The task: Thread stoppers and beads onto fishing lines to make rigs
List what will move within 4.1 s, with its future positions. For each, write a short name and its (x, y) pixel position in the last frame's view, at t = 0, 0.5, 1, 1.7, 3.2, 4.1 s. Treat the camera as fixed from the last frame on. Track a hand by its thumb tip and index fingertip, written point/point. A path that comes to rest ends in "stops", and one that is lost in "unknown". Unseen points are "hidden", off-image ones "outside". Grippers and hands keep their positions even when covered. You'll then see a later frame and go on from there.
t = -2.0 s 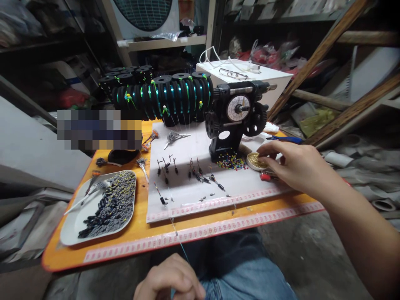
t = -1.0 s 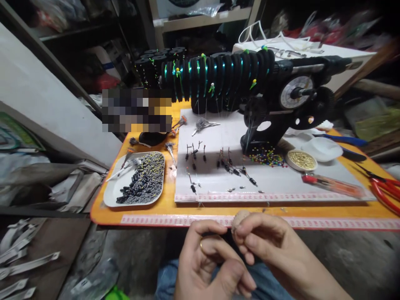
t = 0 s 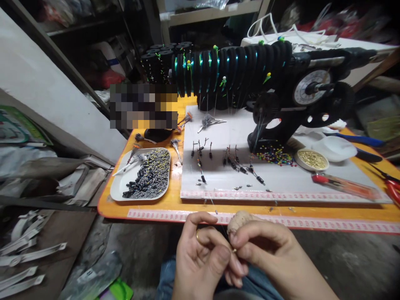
fishing line rig with black stoppers and beads: (204, 181) (208, 180) (207, 181) (209, 195) (208, 181) (211, 190)
small brass swivel ring: (234, 250) hidden hidden (226, 249) hidden hidden
left hand: (225, 246)/(216, 223) (231, 261)/(223, 246) (233, 259)/(239, 265) (228, 251)/(218, 241) (206, 219)/(221, 212) (231, 213)/(249, 199)
right hand: (235, 251)/(236, 249) (239, 256)/(235, 270) (251, 274)/(257, 288) (231, 240)/(234, 239) (232, 223)/(229, 220) (255, 210)/(260, 217)

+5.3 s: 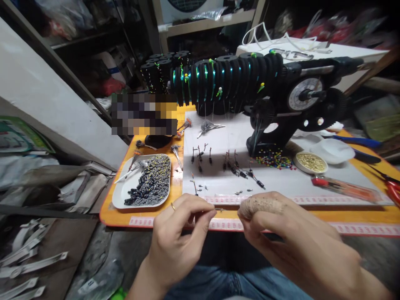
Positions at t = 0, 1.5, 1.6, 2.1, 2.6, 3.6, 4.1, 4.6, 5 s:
fishing line rig with black stoppers and beads: (197, 194) (201, 192) (201, 191) (207, 197) (197, 196) (200, 201) (204, 204) (202, 203) (202, 199)
small brass swivel ring: (220, 210) hidden hidden hidden (214, 208) (218, 219) (219, 224) (218, 226) (220, 220)
left hand: (208, 211)/(216, 216) (214, 215)/(224, 216) (211, 212)/(220, 217) (215, 209)/(210, 214) (201, 213)/(208, 214) (211, 221)/(217, 224) (213, 222)/(218, 233) (210, 221)/(216, 231) (209, 221)/(216, 226)
right hand: (250, 223)/(245, 234) (227, 213)/(224, 220) (225, 215)/(218, 216) (226, 214)/(209, 208) (226, 209)/(223, 214) (226, 218)/(224, 226) (224, 223)/(225, 235) (226, 218)/(219, 236) (224, 216)/(224, 233)

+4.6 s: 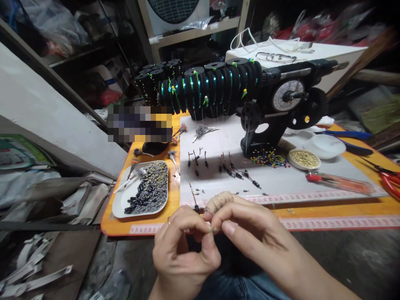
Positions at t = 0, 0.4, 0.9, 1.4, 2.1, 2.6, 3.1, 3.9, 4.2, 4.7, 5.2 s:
fishing line rig with black stoppers and beads: (197, 208) (198, 204) (199, 205) (192, 199) (198, 203) (193, 199) (191, 185) (194, 182) stops
left hand: (206, 225)/(210, 235) (206, 225)/(211, 230) (210, 226)/(213, 233) (212, 228)/(213, 236) (213, 231)/(210, 237) (202, 222)/(206, 220) (191, 204)/(197, 203) (182, 204)/(187, 205) stops
right hand: (219, 221)/(214, 239) (218, 220)/(218, 236) (218, 223)/(216, 239) (218, 228)/(221, 245) (228, 232)/(207, 229) (218, 219)/(213, 224) (214, 202)/(208, 203) (208, 201)/(205, 202) (208, 201)/(205, 202) (210, 200)/(207, 202) (215, 204)/(210, 203)

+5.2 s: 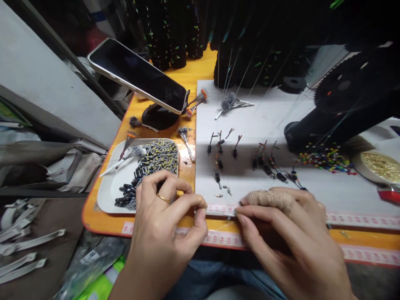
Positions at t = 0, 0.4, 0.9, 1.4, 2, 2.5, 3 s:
fishing line rig with black stoppers and beads: (217, 178) (218, 178) (220, 179) (220, 177) (219, 178) (239, 199) (292, 233)
left hand: (193, 206)/(204, 209) (193, 202)/(204, 207) (192, 203)/(203, 209) (193, 202)/(201, 209) (193, 200)/(200, 208) (224, 277)/outside (375, 280)/(364, 287)
right hand: (244, 211)/(240, 212) (247, 214)/(243, 213) (248, 215)/(244, 215) (248, 216)/(244, 214) (247, 214)/(242, 212) (276, 253)/(272, 261) outside

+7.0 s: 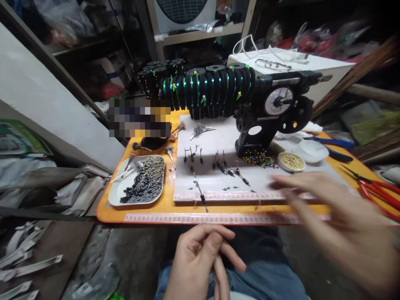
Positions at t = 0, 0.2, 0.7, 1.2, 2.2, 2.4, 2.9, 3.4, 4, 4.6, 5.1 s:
fishing line rig with black stoppers and beads: (203, 199) (197, 200) (190, 210) (186, 212) (183, 190) (176, 195) (182, 216) (182, 222) (180, 182) (176, 193) (178, 214)
left hand: (217, 228)/(233, 237) (212, 237)/(225, 233) (224, 243)/(205, 212) (213, 240)/(215, 257) (188, 193)/(202, 203) (179, 198)/(200, 224) (180, 221)/(204, 251) (182, 231)/(209, 266) (185, 184)/(200, 204) (175, 197)/(194, 218) (175, 213)/(195, 237)
right hand: (286, 204)/(275, 188) (189, 186)/(176, 184) (184, 183)/(181, 198) (187, 174)/(190, 187) (177, 180)/(163, 184) (173, 159)/(164, 179) (174, 151)/(199, 170) (175, 151)/(195, 173) (167, 166)/(162, 178) (167, 152)/(192, 171) (168, 150)/(192, 169)

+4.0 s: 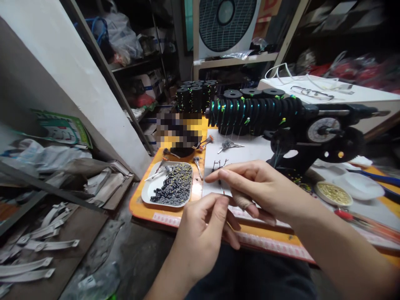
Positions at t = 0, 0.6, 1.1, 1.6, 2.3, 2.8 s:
fishing line rig with black stoppers and beads: (223, 192) (217, 201) (218, 222) (217, 233) (215, 243) (217, 246)
left hand: (227, 194)/(238, 218) (217, 205)/(233, 230) (212, 221)/(234, 249) (207, 237)/(229, 265) (209, 241)/(234, 280) unknown
right hand: (217, 174)/(206, 184) (213, 162)/(233, 184) (212, 160)/(233, 181) (212, 162)/(232, 183) (215, 163)/(233, 184) (217, 163)/(236, 184)

